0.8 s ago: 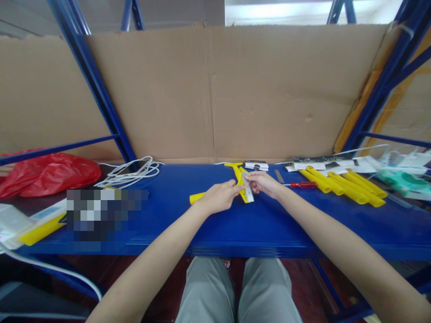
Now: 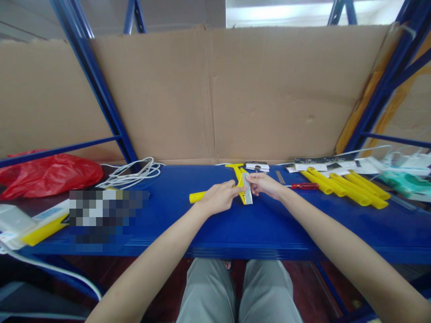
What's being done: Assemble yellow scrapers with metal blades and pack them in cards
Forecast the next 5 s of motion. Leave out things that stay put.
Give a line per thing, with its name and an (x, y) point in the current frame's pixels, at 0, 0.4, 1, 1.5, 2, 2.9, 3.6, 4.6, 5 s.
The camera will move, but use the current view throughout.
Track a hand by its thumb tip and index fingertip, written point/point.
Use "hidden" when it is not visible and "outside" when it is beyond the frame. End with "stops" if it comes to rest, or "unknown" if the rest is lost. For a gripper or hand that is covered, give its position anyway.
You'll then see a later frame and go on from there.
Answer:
metal scraper blade: (248, 190) (248, 190) (247, 190) (247, 190) (246, 190) (238, 180) (239, 181) (239, 180) (236, 188)
left hand: (236, 193)/(246, 188) (236, 193)/(246, 188) (233, 193)/(247, 188) (235, 193)/(246, 189) (234, 193)/(245, 187) (229, 188)/(237, 181) (230, 188)/(238, 181) (230, 188)/(238, 180) (228, 191)/(234, 186)
right hand: (241, 177)/(246, 183) (242, 177)/(247, 184) (242, 178)/(247, 185) (241, 178)/(246, 185) (240, 177)/(244, 183) (236, 188)/(241, 191) (240, 190)/(240, 191) (238, 192)/(236, 189) (252, 186)/(246, 183)

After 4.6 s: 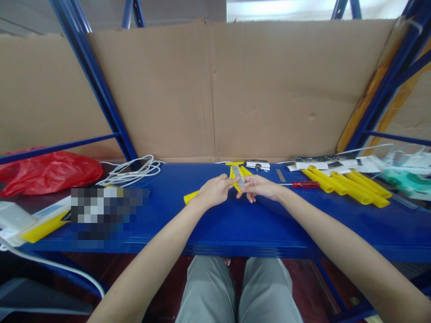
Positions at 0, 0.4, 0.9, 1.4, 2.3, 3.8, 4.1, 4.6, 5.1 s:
metal scraper blade: (239, 179) (237, 186) (238, 186) (239, 186) (239, 186) (247, 192) (248, 192) (248, 192) hidden
yellow blade clamp plate: (246, 171) (246, 171) (246, 171) (247, 172) (257, 165) (239, 185) stops
right hand: (238, 190)/(236, 188) (252, 185)/(246, 182) (256, 177)/(254, 181) (254, 174)/(252, 176) (262, 158)/(261, 161) (238, 174)/(235, 176) (238, 175)/(235, 177) (239, 177)/(237, 176) (241, 171)/(243, 171)

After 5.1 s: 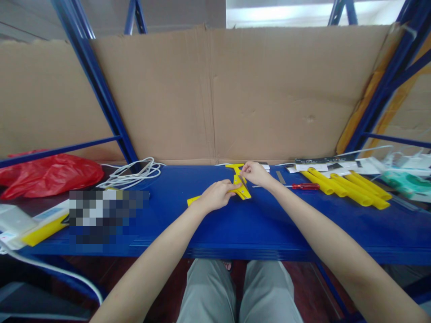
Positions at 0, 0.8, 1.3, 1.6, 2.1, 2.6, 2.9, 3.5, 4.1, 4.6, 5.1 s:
left hand: (234, 192)/(242, 186) (231, 188)/(237, 183) (230, 188)/(236, 181) (230, 188)/(236, 180) (232, 188)/(238, 182) (234, 191)/(242, 187) (235, 192)/(242, 188) (235, 192)/(240, 191) (234, 191)/(240, 190) (233, 189)/(238, 184) (231, 188)/(237, 178)
right hand: (241, 174)/(243, 173) (239, 184)/(242, 184) (240, 185)/(243, 183) (241, 187)/(242, 182) (245, 185)/(237, 178) (240, 174)/(239, 172) (241, 176)/(240, 173) (240, 175)/(242, 172) (242, 174)/(242, 174) (239, 174)/(240, 173) (235, 179)/(237, 179)

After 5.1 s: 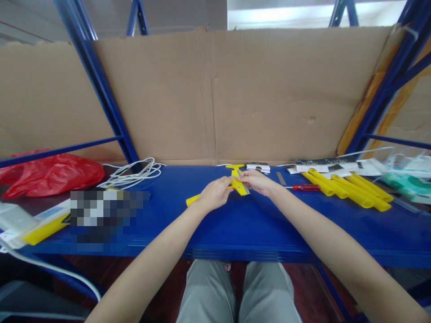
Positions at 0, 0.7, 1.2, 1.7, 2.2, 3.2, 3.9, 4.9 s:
metal scraper blade: (246, 187) (238, 172) (235, 171) (235, 174) (247, 191) (249, 192) (250, 191) (246, 184)
yellow blade clamp plate: (238, 184) (235, 177) (233, 177) (233, 180) (241, 190) (244, 192) (245, 192) (242, 186)
left hand: (231, 189)/(237, 179) (228, 184)/(232, 180) (227, 183)/(230, 180) (227, 187)/(233, 178) (235, 195)/(241, 186) (238, 197)/(243, 190) (239, 197)/(244, 188) (233, 193)/(240, 187)
right hand: (235, 180)/(238, 179) (236, 177)/(233, 175) (235, 180)/(233, 177) (233, 184)/(233, 182) (277, 171)/(273, 171) (272, 178)/(266, 174) (272, 177)/(266, 172) (276, 181)/(271, 183)

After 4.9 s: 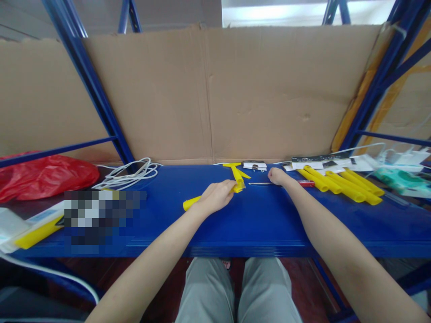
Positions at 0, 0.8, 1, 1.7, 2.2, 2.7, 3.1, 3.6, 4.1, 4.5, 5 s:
yellow scraper handle: (214, 195) (212, 191) (211, 191) (204, 189) (208, 190) (208, 190) (208, 191) (208, 190) (207, 191) (207, 190) (217, 188)
metal scraper blade: (242, 182) (242, 181) (242, 181) (238, 178) (235, 175) (238, 177) (238, 177) (237, 177) (233, 171) (229, 165) (225, 159)
yellow blade clamp plate: (238, 184) (237, 183) (237, 183) (226, 175) (231, 178) (234, 180) (234, 179) (233, 179) (232, 181) (231, 179) hidden
small screw: (269, 175) (254, 167) (248, 166) (240, 169) (237, 170) hidden hidden hidden hidden hidden hidden
left hand: (230, 191)/(237, 185) (228, 186)/(232, 183) (226, 185)/(231, 181) (218, 180)/(227, 172) (221, 182)/(230, 177) (223, 182)/(230, 177) (223, 183)/(231, 178) (222, 182)/(229, 177) (223, 183)/(227, 180) (222, 182)/(229, 175) (228, 169)/(229, 167)
right hand: (272, 178)/(267, 180) (257, 167)/(256, 167) (247, 167)/(247, 167) (239, 171)/(242, 169) (240, 173)/(237, 172) (241, 178)/(238, 178) (242, 177)/(238, 176) (237, 174)/(237, 176) (230, 181)/(233, 182) (231, 175)/(234, 178) (237, 171)/(238, 169)

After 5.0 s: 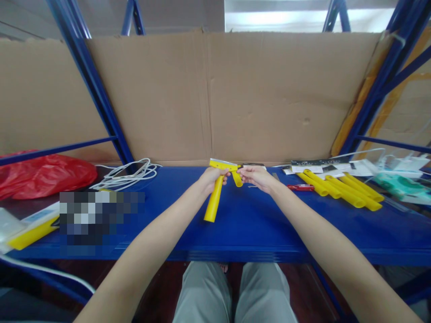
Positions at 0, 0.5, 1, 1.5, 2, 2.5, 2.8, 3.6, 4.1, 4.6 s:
yellow scraper handle: (216, 191) (217, 202) (220, 203) (221, 203) (221, 204) (221, 203) (221, 203) (221, 200) stops
metal scraper blade: (224, 161) (224, 175) (224, 175) (223, 176) (223, 175) (223, 174) stops
red-handled screwdriver: (290, 188) (290, 188) (290, 188) (290, 188) (290, 188) (290, 188) (290, 188) (290, 188) (288, 187) (294, 195)
left hand: (227, 172)/(229, 170) (229, 184)/(232, 182) (230, 182)/(232, 181) (230, 182)/(232, 181) (230, 183)/(232, 180) (231, 182)/(233, 179) (232, 181)/(233, 178) (228, 177)/(227, 176) stops

